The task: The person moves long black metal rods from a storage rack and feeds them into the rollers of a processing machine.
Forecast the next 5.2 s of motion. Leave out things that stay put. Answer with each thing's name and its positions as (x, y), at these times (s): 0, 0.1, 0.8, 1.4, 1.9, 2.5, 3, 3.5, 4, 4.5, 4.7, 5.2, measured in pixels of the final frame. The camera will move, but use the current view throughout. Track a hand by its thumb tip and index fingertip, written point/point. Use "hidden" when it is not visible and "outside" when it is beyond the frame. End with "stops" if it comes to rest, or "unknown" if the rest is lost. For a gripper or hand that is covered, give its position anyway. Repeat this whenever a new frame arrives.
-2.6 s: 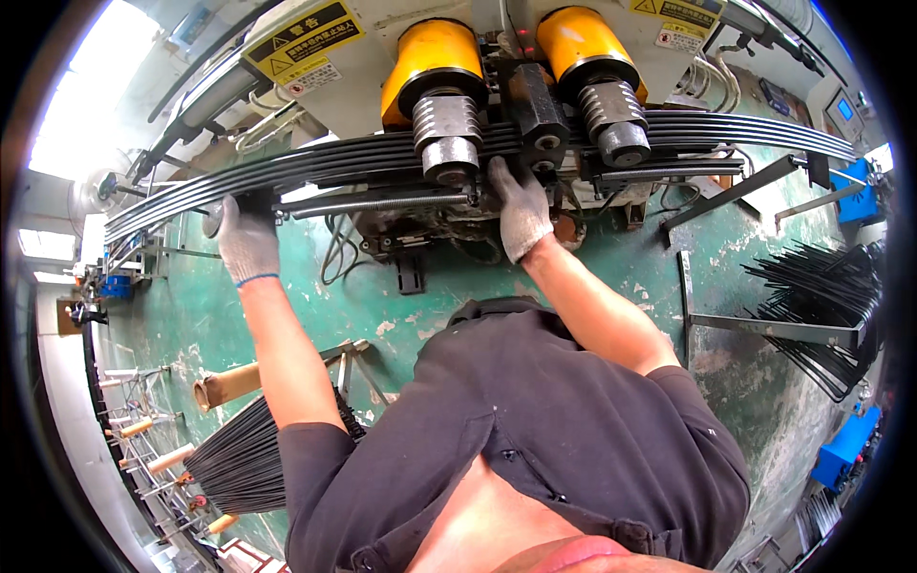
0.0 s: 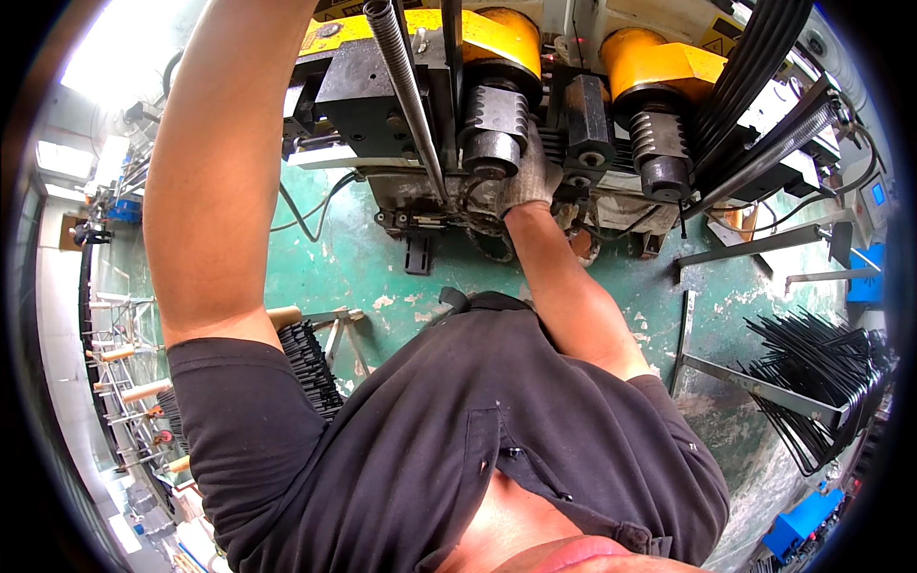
bundle of black metal rods: (556, 149) (554, 148) (554, 159) (554, 159) (554, 183) (531, 346) (260, 572) hidden hidden hidden hidden hidden
right hand: (530, 121)/(524, 121) (529, 120)/(524, 120) (521, 137)/(514, 136) (517, 138)/(507, 141) (492, 189)/(501, 169) (500, 291)/(491, 289) (236, 467)/(241, 453) outside outside (330, 427)/(319, 411) (321, 417)/(310, 398) (321, 407)/(318, 397)

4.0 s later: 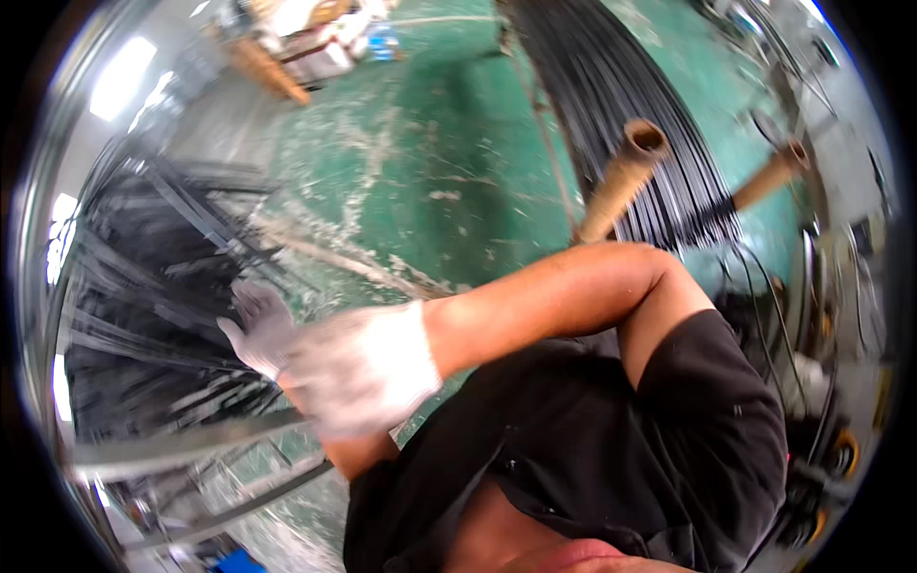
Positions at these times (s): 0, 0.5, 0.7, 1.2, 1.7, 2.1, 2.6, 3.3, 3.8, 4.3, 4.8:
bundle of black metal rods: hidden hidden hidden hidden (633, 140) (645, 130) (626, 142) (647, 145) (687, 233) (778, 333) (823, 397)
left hand: (225, 312)/(236, 291) (522, 121)/(518, 119) (625, 117)/(622, 111) (626, 131)/(624, 124) (628, 126)/(626, 119) (644, 128)/(646, 121) (667, 155)/(676, 146) (692, 216)/(693, 209) (686, 202)/(691, 212) (816, 242)/(815, 245) (857, 283)/(857, 291)
right hand: (357, 387)/(343, 381) (657, 232)/(673, 224) (651, 213)/(669, 208) (656, 215)/(663, 214) (651, 218)/(657, 216) (662, 195)/(663, 202) (645, 222)/(650, 222) (684, 237)/(694, 242) (704, 452)/(709, 457) (700, 523)/(703, 523) (761, 515)/(762, 512)

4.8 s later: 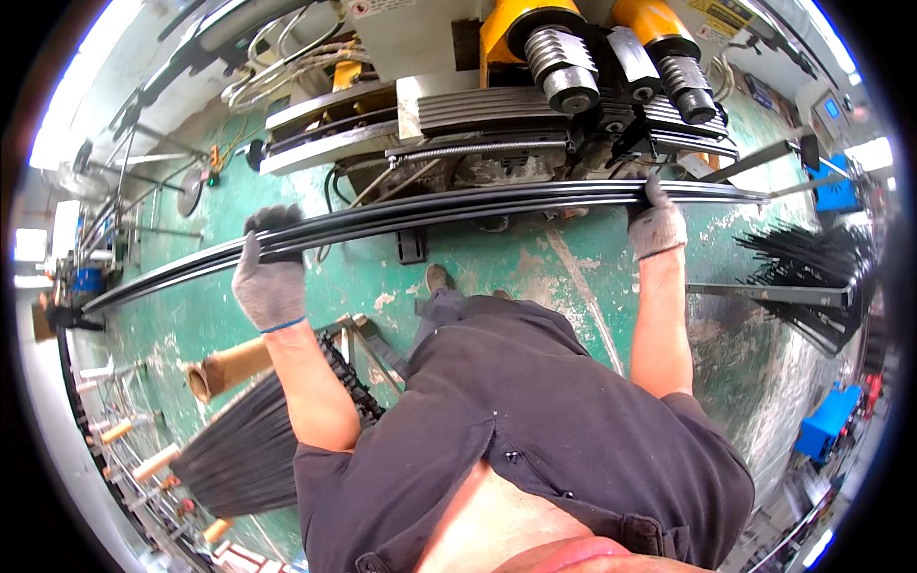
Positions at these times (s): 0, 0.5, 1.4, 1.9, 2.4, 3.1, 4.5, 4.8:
bundle of black metal rods: (458, 205) (484, 141) (549, 123) (555, 115) (547, 103) (543, 115) (579, 122) (579, 122)
left hand: (250, 237)/(259, 219) (272, 162)/(295, 156) (343, 123)/(365, 113) (296, 149)/(312, 137) (338, 137)/(363, 130) (170, 222)/(182, 213) (233, 230)/(252, 226) (408, 189)/(421, 185)
right hand: (651, 178)/(644, 172) (593, 116)/(597, 120) (578, 133)/(575, 125) (593, 144)/(583, 153) (571, 177)/(569, 173) (592, 274)/(587, 284) (587, 254)/(585, 261) (617, 230)/(619, 239)

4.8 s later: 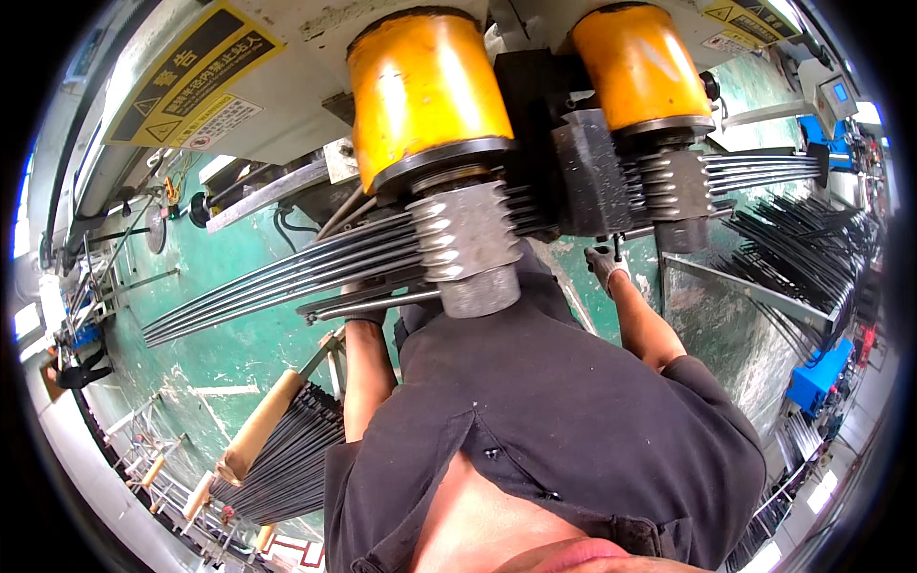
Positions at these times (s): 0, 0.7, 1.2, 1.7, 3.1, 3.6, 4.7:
left hand: (349, 259)/(363, 245) (349, 255)/(364, 246) (255, 282)/(273, 262) (159, 332)/(174, 287) unknown
right hand: (586, 248)/(588, 255) (566, 315)/(567, 318) (536, 251)/(539, 234) (529, 225)/(511, 208) (497, 158)/(472, 157) (491, 155)/(474, 146) (457, 177)/(468, 148)

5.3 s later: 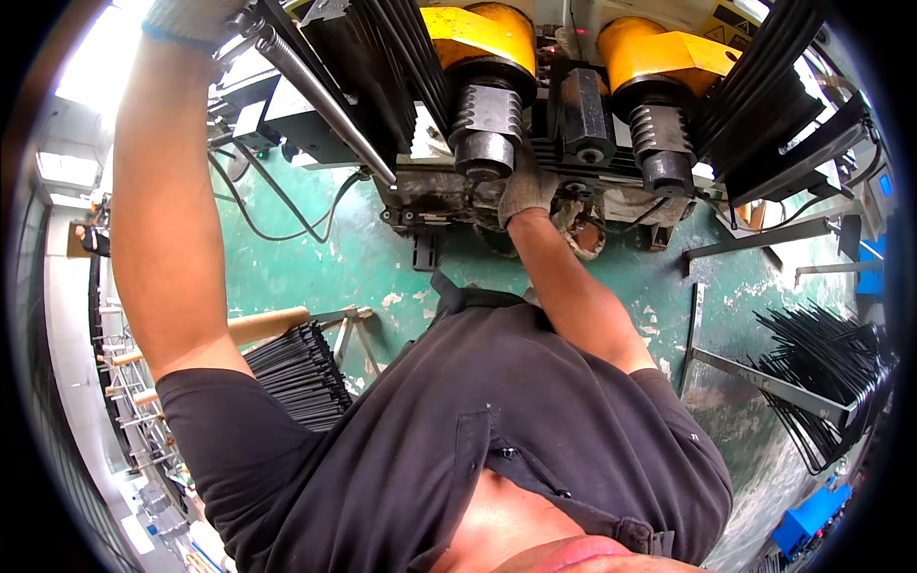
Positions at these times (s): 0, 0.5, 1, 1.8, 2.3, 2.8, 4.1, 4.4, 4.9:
bundle of black metal rods: (562, 160) (569, 165) (555, 276) (245, 499) outside hidden hidden hidden hidden
bundle of black metal rods: hidden hidden hidden hidden hidden hidden (257, 362) (257, 381) (253, 398)
right hand: (521, 137)/(520, 132) (515, 142)/(515, 137) (544, 218)/(546, 208) (247, 439)/(256, 421) outside outside (294, 356)/(292, 346) (293, 383)/(291, 360) (285, 390)/(299, 384)

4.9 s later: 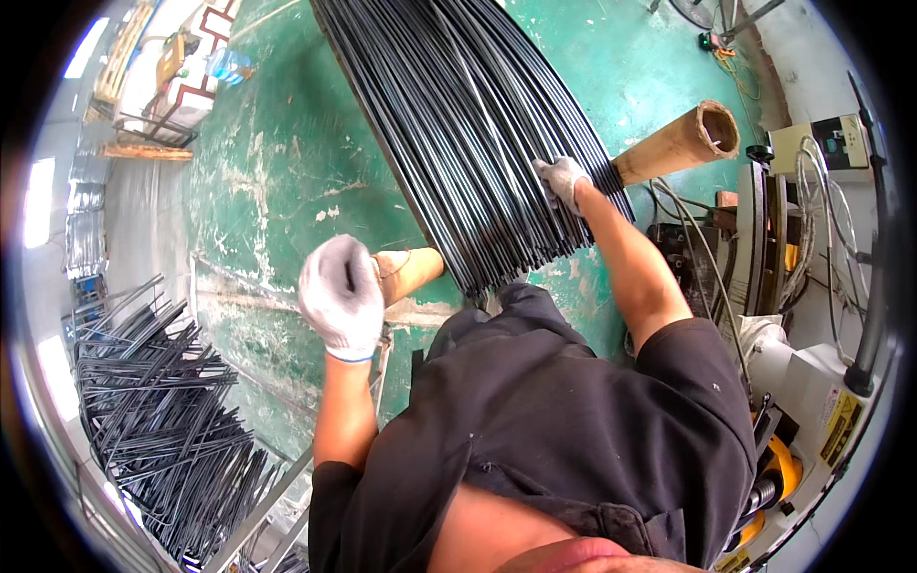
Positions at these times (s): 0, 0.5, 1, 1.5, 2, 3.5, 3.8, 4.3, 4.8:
bundle of black metal rods: (494, 89) (528, 180) (586, 316) (713, 419) (737, 441) (740, 450) stops
left hand: (354, 251)/(353, 243) (506, 235)/(509, 236) (609, 280)/(606, 288) (762, 388)/(763, 384) (813, 284)/(806, 290) (800, 331)/(797, 341) (807, 275)/(807, 284) (803, 306)/(799, 320) (794, 333)/(794, 338)
right hand: (535, 164)/(541, 179) (575, 396)/(592, 399) (594, 496)/(596, 496) (666, 494)/(674, 490) (688, 514)/(692, 506) (712, 472)/(712, 469) (712, 473)/(712, 469) (714, 465)/(712, 464) (719, 462)/(716, 460)

